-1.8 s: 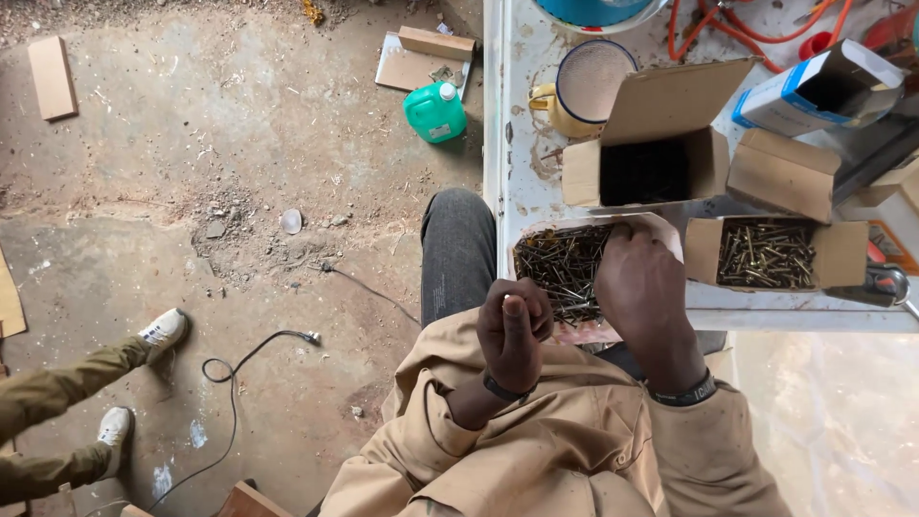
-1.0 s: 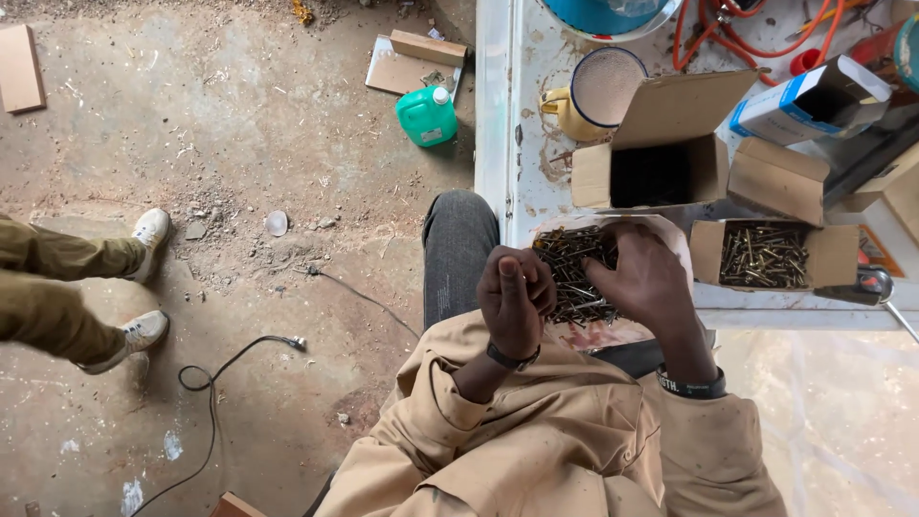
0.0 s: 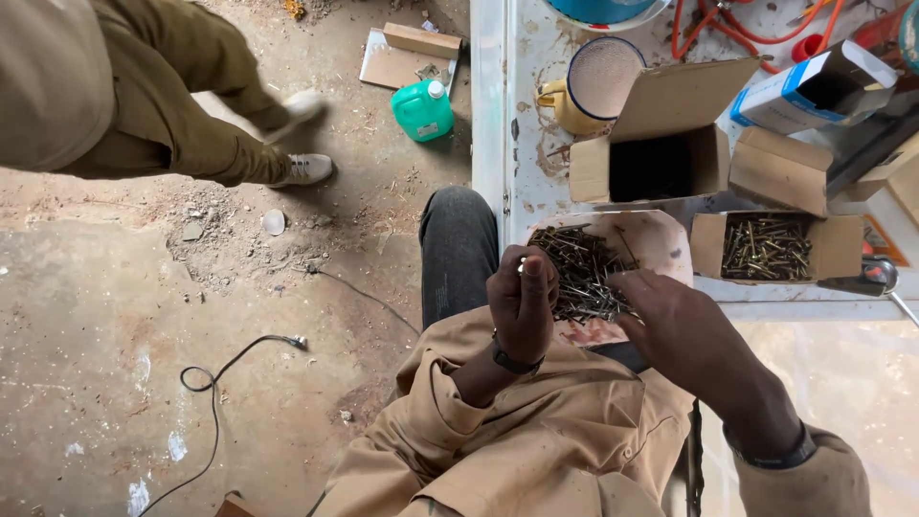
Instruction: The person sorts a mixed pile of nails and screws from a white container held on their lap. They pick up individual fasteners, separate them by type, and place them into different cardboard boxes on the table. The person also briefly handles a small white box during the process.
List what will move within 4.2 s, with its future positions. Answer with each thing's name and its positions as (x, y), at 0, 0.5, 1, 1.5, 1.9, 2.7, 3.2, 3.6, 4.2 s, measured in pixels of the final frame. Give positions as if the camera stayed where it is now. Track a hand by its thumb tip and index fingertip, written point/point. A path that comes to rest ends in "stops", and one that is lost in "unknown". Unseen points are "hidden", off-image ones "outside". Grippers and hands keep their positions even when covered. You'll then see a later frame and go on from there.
left hand: (536, 264)/(549, 276) (612, 327)/(594, 315) (613, 325)/(590, 326) (609, 328)/(588, 326) (612, 336)/(590, 330) (610, 353)/(592, 339) (610, 357)/(591, 340) (613, 350)/(591, 339) (622, 310)/(628, 292)
right hand: (620, 320)/(610, 280) (602, 317)/(627, 284) (633, 280)/(617, 260) (596, 256)/(600, 233) (582, 266)/(577, 235) (563, 250)/(551, 259) (553, 268)/(544, 270) (575, 233)/(569, 251) (678, 217)/(624, 223)

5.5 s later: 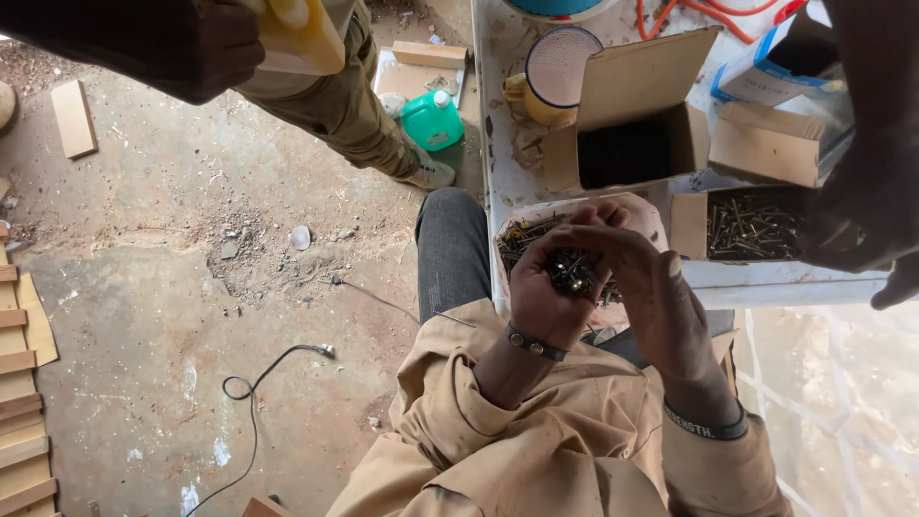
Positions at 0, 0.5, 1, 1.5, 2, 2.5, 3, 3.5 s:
handful of short dark nails: (570, 271) (565, 271) (571, 276) (575, 293) (583, 292) (568, 294) (558, 277) (559, 279)
left hand: (560, 228)/(586, 203) (558, 227)/(589, 203) (565, 237)/(601, 210) (578, 246)/(616, 222) (577, 251)/(614, 230) (566, 256)/(601, 230) (547, 245)/(581, 220) (551, 247)/(584, 221)
right hand: (676, 257)/(571, 228) (569, 294)/(574, 262) (586, 256)/(590, 257) (586, 258)/(592, 263) (600, 269)/(596, 256) (636, 253)/(638, 253) (633, 293)/(632, 257) (578, 305)/(590, 295)

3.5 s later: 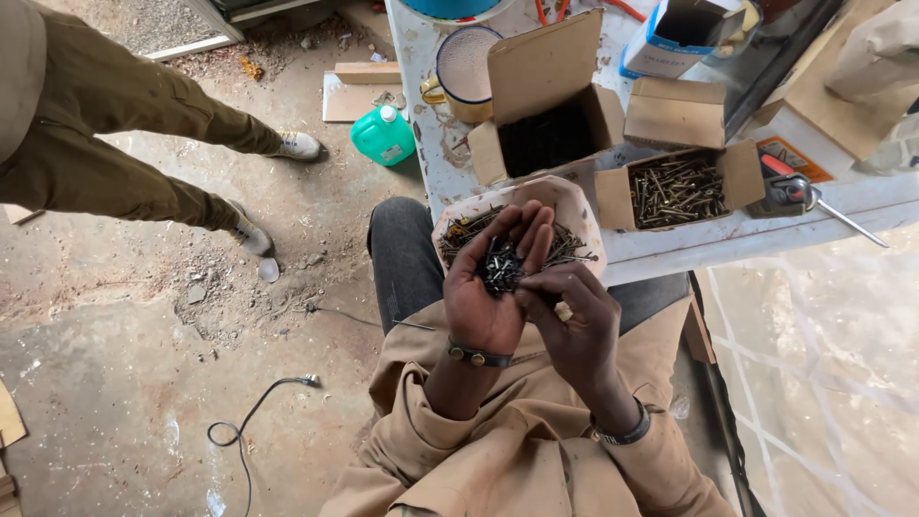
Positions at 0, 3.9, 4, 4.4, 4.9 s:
small white and blue box: (678, 37) hidden (568, 313) (583, 380) (555, 375)
left hand: (487, 237)/(514, 208) (525, 273)/(537, 305) (533, 276)/(543, 308) (530, 303)/(546, 337) (550, 312)/(550, 347)

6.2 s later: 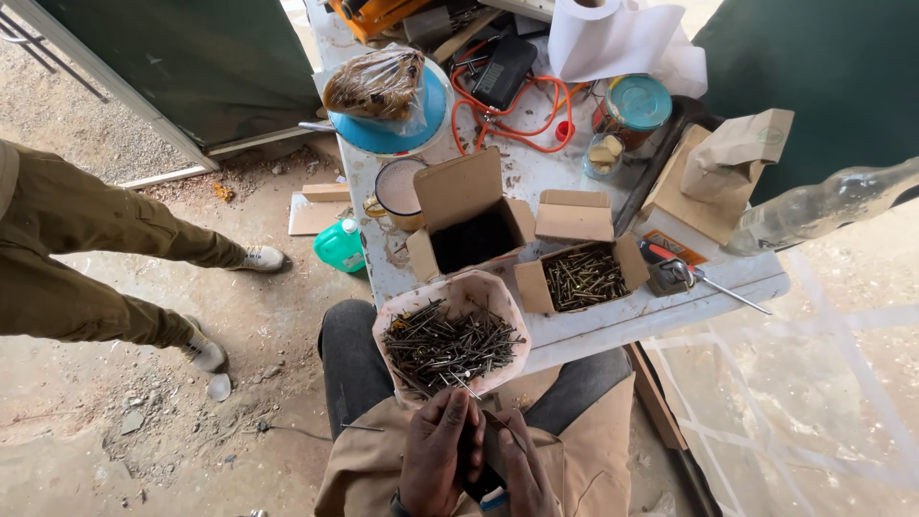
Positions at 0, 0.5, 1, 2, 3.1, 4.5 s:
small white and blue box: (487, 462) (485, 463) (576, 432) (550, 154) stops
left hand: (464, 390)/(474, 421) (464, 393)/(472, 429) (387, 363)/(407, 396) (448, 303)/(461, 297) (426, 339)/(437, 330) (434, 346)/(439, 338)
right hand: (503, 460)/(490, 448) (479, 481)/(493, 434) (586, 351)/(583, 333) (560, 130)/(561, 120) (581, 269)/(579, 268) (566, 259)/(569, 247)

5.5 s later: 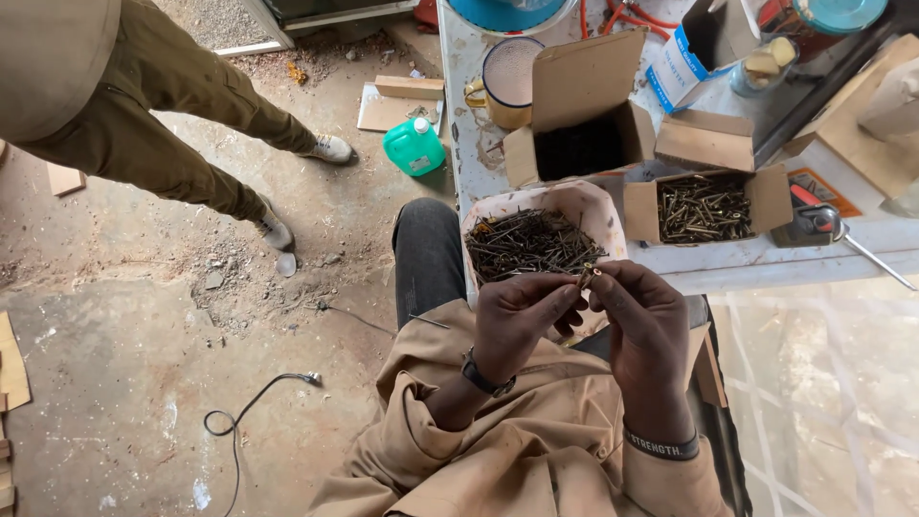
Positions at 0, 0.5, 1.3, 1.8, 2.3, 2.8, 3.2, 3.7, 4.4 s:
small brass fastener: (589, 270) (590, 274) (590, 277) (591, 274) (606, 294) hidden hidden hidden hidden
left hand: (575, 290)/(581, 280) (580, 295)/(585, 283) (581, 292)/(586, 283) (572, 294)/(576, 290) (594, 304)/(598, 292) (496, 258)/(497, 246) (475, 256)/(451, 217) (480, 274)/(454, 216) (527, 311)/(446, 222)
right hand: (597, 275)/(597, 267) (599, 275)/(597, 269) (597, 278)/(594, 273) (612, 280)/(608, 267) (601, 308)/(603, 287) (740, 188)/(726, 195) (605, 237)/(582, 225) (561, 234)/(559, 220) (517, 259)/(501, 238)

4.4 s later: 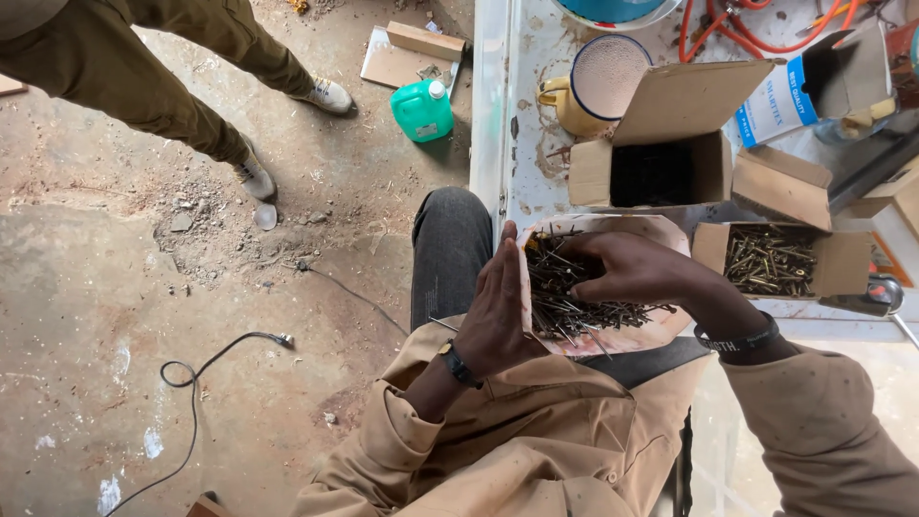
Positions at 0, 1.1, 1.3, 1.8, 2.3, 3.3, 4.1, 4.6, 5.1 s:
handful of mixed nails and screws: hidden hidden (614, 269) (648, 265) (645, 278) (656, 290) (646, 285) (649, 288) (663, 291)
left hand: (577, 350)/(507, 244) (575, 351)/(510, 243) (547, 362)/(503, 240) (608, 298)/(611, 244) (644, 275)/(653, 259) (620, 287)/(639, 271) (668, 315)/(685, 310) (665, 308)/(663, 305) (642, 320)/(649, 312)
right hand: (573, 292)/(551, 260) (573, 234)/(579, 265) (604, 220)/(587, 244) (684, 247)/(647, 229) (676, 265)/(656, 255) (681, 265)/(672, 261) (672, 262)/(669, 244) (676, 266)/(674, 230) (699, 271)/(693, 227)

